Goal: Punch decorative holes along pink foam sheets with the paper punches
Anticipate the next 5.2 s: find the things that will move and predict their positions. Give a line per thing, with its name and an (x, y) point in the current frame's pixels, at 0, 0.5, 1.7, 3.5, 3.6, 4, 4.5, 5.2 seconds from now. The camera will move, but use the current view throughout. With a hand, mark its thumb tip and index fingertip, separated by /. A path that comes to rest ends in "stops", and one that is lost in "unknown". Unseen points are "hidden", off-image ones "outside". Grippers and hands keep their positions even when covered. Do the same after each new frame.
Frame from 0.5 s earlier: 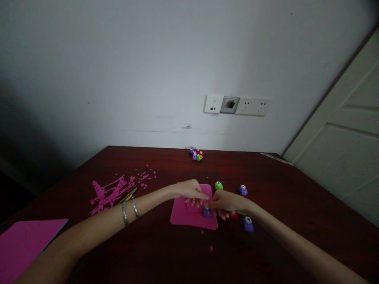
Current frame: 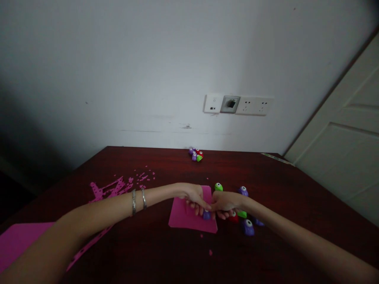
left hand: (215, 212)/(201, 217) (214, 212)/(201, 217) (214, 213)/(201, 218) (214, 214)/(200, 219) (211, 213)/(198, 215) (199, 203)/(194, 200) stops

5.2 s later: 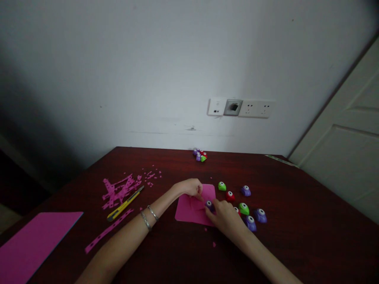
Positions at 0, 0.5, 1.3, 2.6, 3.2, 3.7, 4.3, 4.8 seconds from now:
purple paper punch: (210, 206) (214, 201) (214, 201) (241, 190) (239, 193) stops
small pink foam piece: (200, 202) (204, 194) (204, 194) (196, 195) (197, 195) stops
left hand: (203, 202)/(199, 198) (203, 182)/(199, 185) (207, 192)/(203, 193) (198, 197)/(196, 194) (200, 199)/(200, 194) (204, 191)/(204, 186) (201, 160)/(198, 158) (200, 157)/(198, 156)
right hand: (209, 206)/(213, 210) (212, 202)/(217, 207) (212, 203)/(217, 208) (238, 190)/(243, 197) (237, 194)/(245, 200) (242, 188)/(248, 198) (253, 182)/(253, 190) (252, 183)/(253, 192)

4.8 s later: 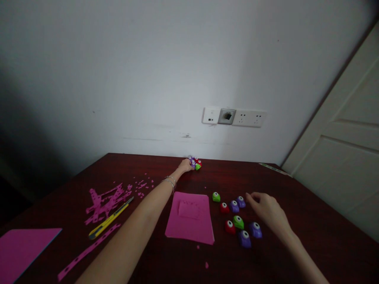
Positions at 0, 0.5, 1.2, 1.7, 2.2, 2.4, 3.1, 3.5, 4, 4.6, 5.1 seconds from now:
purple paper punch: (193, 164) (193, 162) (193, 180) (198, 195) (200, 201) (201, 202) (206, 222) (200, 223) (202, 223) (203, 218) (205, 216)
left hand: (195, 165)/(193, 164) (195, 165)/(193, 165) (194, 183)/(191, 179) (200, 200)/(195, 194) (201, 201)/(198, 199) (199, 203)/(198, 199) (187, 207)/(187, 200) (185, 210)/(186, 202) (185, 210)/(186, 204) (188, 206)/(186, 202) (190, 207)/(189, 204)
right hand: (247, 194)/(248, 204) (245, 194)/(246, 203) (236, 197)/(238, 208) (224, 199)/(225, 209) (202, 200)/(203, 206) (200, 199)/(203, 208) (208, 217)/(214, 225) (204, 222)/(208, 230) (206, 223)/(207, 227) (206, 218)/(207, 225) (208, 217)/(210, 225)

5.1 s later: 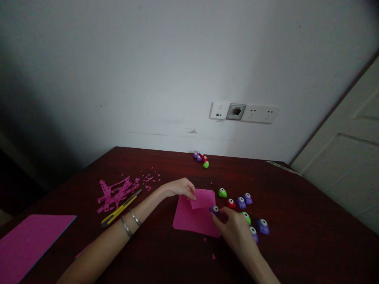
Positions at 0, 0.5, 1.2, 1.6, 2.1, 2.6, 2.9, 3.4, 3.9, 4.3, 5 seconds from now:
purple paper punch: (214, 211) (215, 211) (213, 211) (211, 214) (210, 216) (210, 218) stops
small pink foam piece: (201, 200) (202, 201) (203, 201) (203, 206) (202, 211) (201, 213) (201, 213) (201, 213) (201, 212) stops
left hand: (197, 201)/(196, 198) (198, 203)/(197, 198) (199, 203)/(198, 200) (199, 209)/(198, 204) (198, 215)/(199, 211) (202, 218)/(207, 201) (203, 227)/(207, 202) (203, 224)/(209, 206) (202, 213)/(208, 194) (204, 190)/(199, 198) (214, 200)/(202, 211)
right hand: (214, 212)/(217, 219) (214, 212)/(217, 219) (214, 213)/(216, 220) (212, 216)/(215, 224) (211, 217)/(214, 227) (214, 223)/(213, 220) (215, 224)/(212, 223) (213, 225)/(213, 226) (213, 226)/(212, 222) (215, 213)/(224, 226) (208, 209)/(220, 222)

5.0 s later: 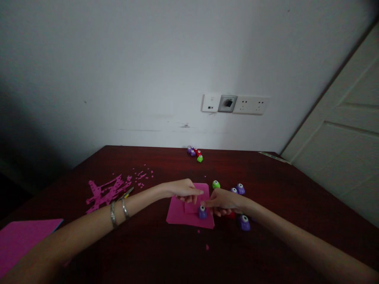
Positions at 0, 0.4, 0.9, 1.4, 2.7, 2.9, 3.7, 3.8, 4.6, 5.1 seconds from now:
purple paper punch: (203, 212) (202, 212) (202, 212) (202, 213) (203, 215) (202, 214) (201, 210) (202, 210) (200, 221) (222, 176)
left hand: (206, 192)/(195, 204) (207, 201)/(194, 210) (207, 206)/(194, 218) (209, 205)/(195, 218) (201, 213)/(194, 217) (201, 213)/(195, 218) (195, 198)/(189, 195) (195, 202)/(190, 199) (195, 206)/(191, 201) (194, 206)/(190, 202)
right hand: (201, 202)/(213, 214) (201, 204)/(212, 215) (201, 204)/(212, 220) (201, 204)/(210, 221) (201, 209)/(199, 218) unknown

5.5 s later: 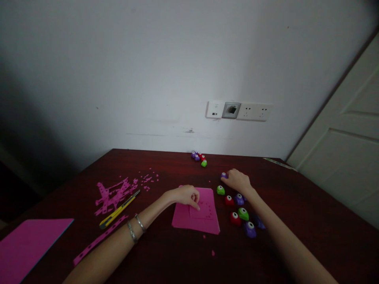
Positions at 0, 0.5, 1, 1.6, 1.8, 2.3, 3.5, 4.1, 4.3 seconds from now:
green paper punch: (204, 163) (204, 163) (204, 163) (204, 162) (205, 160) (201, 183) (212, 194) (214, 213) (214, 215)
left hand: (200, 211)/(195, 206) (202, 208)/(196, 204) (197, 166)/(195, 166) (206, 165)/(203, 164) (207, 163)/(203, 164) (203, 185)/(200, 187) (197, 198)/(202, 197) (194, 211)/(193, 208) (194, 210)/(194, 206)
right hand: (223, 177)/(228, 179) (225, 180)/(231, 181) (240, 192)/(241, 190) (247, 193)/(246, 192) (245, 193)/(243, 192) (213, 197)/(205, 193) (211, 199)/(210, 191) (215, 218)/(211, 212) (216, 221)/(212, 214)

